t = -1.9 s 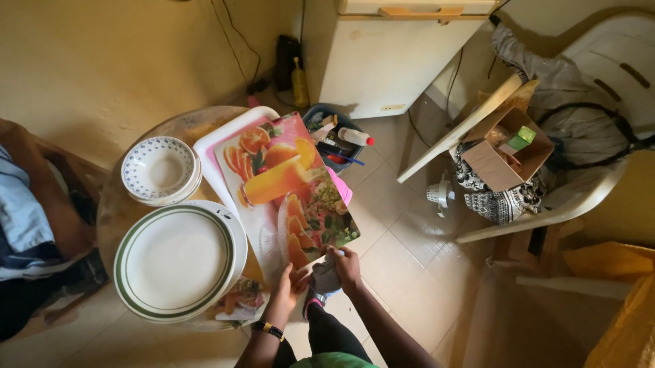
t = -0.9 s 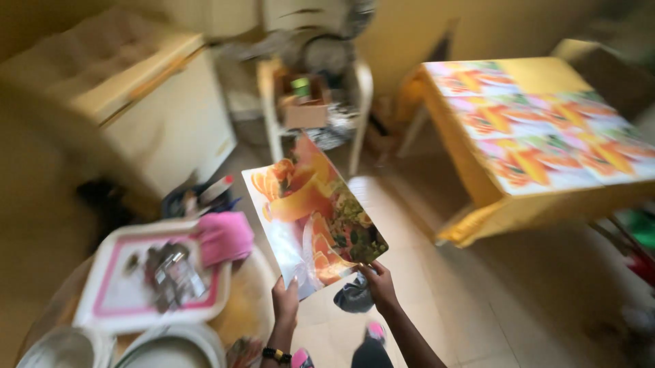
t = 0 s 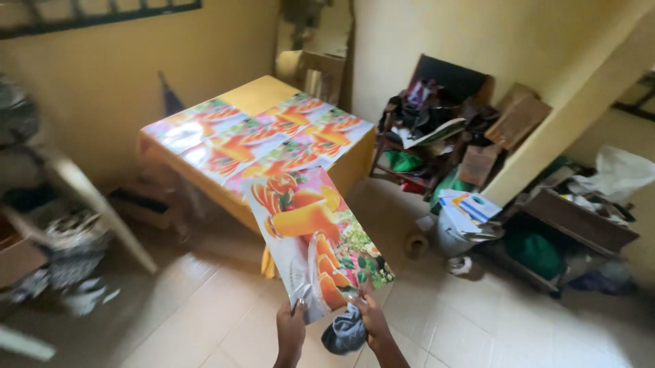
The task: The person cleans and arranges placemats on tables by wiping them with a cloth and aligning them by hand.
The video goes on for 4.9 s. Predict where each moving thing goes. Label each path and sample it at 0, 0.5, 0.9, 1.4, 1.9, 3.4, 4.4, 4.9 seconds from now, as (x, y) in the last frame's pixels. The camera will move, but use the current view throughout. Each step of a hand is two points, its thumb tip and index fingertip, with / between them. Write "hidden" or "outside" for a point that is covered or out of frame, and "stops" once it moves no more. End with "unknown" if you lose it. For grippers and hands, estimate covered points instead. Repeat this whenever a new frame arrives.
orange juice print placemat: (315, 235) (394, 183) (418, 168) (452, 128) (448, 95) (393, 47) (307, 49) (273, 63)
blue-grey cloth: (345, 332) (388, 266) (403, 235) (439, 181) (445, 142) (422, 69) (344, 54) (306, 57)
left hand: (302, 303)/(306, 297) (366, 225)/(368, 220) (388, 190)/(390, 188) (422, 148)/(425, 149) (428, 116)/(430, 114) (397, 64)/(398, 67) (322, 63)/(315, 65) (292, 77)/(287, 80)
right hand: (352, 296)/(350, 289) (405, 243)/(408, 241) (420, 217)/(420, 218) (453, 167)/(453, 166) (453, 128)/(451, 128) (418, 60)/(413, 60) (336, 48)/(335, 53) (295, 54)/(295, 58)

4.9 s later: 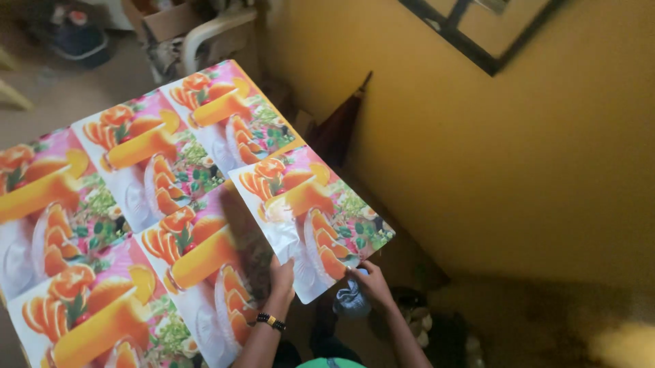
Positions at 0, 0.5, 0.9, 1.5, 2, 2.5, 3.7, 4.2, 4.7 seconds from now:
orange juice print placemat: (309, 215) (286, 188) (278, 174) (282, 160) (277, 152) (273, 149) (276, 149) (280, 151) (281, 151)
blue-grey cloth: (351, 301) (351, 242) (345, 217) (335, 220) (329, 216) (326, 211) (328, 214) stops
orange juice print placemat: (210, 268) (210, 268) (210, 268) (210, 268) (210, 268) (193, 218) (195, 216) (200, 216) (206, 217)
left hand: (294, 258)/(289, 247) (285, 231)/(278, 224) (279, 219)/(271, 219) (275, 215)/(262, 203) (267, 214)/(261, 205) (283, 230)/(271, 218) (264, 233)/(258, 234) (267, 238)/(263, 237) (272, 238)/(265, 240)
right hand: (350, 268)/(348, 270) (327, 231)/(324, 225) (312, 229)/(300, 201) (306, 226)/(296, 204) (300, 222)/(284, 204) (295, 223)/(281, 202) (295, 223)/(282, 202) (290, 227)/(283, 201) (282, 226)/(286, 198)

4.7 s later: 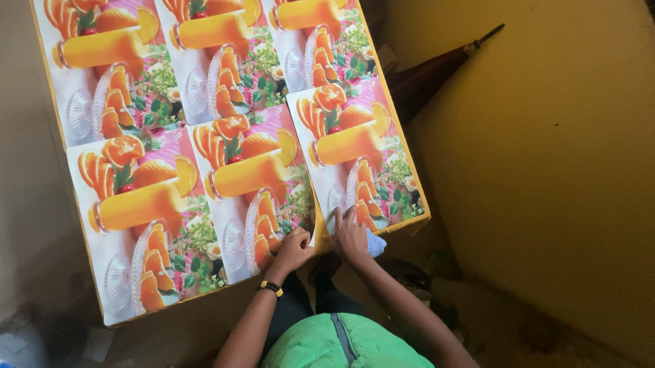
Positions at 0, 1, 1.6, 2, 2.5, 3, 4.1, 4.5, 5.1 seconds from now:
orange juice print placemat: (353, 153) (349, 159) (352, 158) (356, 158) (361, 159) (356, 158) (397, 160) stops
blue-grey cloth: (375, 244) (373, 247) (377, 248) (379, 248) (380, 250) (375, 251) (356, 210) (356, 176) (357, 154)
orange juice print placemat: (254, 187) (250, 199) (250, 200) (252, 198) (258, 193) (256, 197) (307, 202) stops
orange juice print placemat: (220, 44) (220, 44) (220, 44) (220, 44) (220, 44) (220, 44) (220, 44) (220, 44) outside
left hand: (310, 247)/(302, 246) (314, 230)/(311, 233) (313, 232)/(310, 236) (310, 234)/(307, 238) (314, 233)/(313, 235) (320, 233)/(314, 237) (281, 207)/(277, 196) (266, 186)/(254, 168) (244, 151)/(230, 145)
right hand: (326, 238)/(340, 208) (334, 235)/(340, 212) (339, 236)/(346, 229) (341, 234)/(347, 229) (342, 232)/(345, 228) (333, 239)/(338, 232) (337, 186)/(337, 166) (338, 152)/(342, 133) (342, 132)/(342, 125)

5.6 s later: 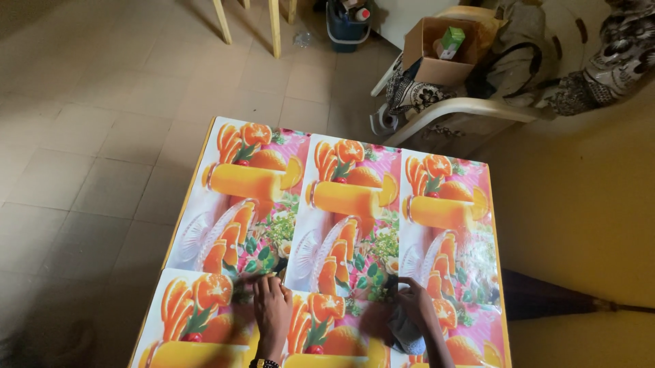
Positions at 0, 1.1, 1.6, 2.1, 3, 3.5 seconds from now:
left hand: (281, 286)/(277, 283) (283, 282)/(273, 276) (283, 287)/(273, 278) (284, 292)/(275, 283) (284, 292)/(281, 284) (293, 301)/(291, 278)
right hand: (398, 296)/(396, 282) (399, 300)/(396, 284) (398, 304)/(396, 286) (398, 308)/(396, 290) (403, 303)/(402, 283) (407, 310)/(406, 293)

